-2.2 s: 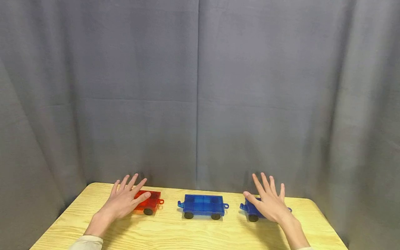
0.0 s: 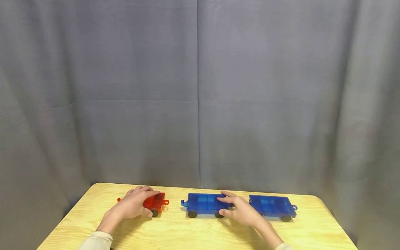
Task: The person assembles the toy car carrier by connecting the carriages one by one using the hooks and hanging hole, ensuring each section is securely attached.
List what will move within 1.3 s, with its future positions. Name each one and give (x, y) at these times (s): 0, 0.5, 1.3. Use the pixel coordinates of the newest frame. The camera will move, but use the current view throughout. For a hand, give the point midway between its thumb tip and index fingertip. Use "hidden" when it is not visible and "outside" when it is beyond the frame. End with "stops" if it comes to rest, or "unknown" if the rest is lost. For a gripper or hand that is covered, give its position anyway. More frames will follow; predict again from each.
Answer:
red toy carriage: (144, 201) (149, 203) (157, 200)
left hand: (159, 200) (164, 200) (172, 199)

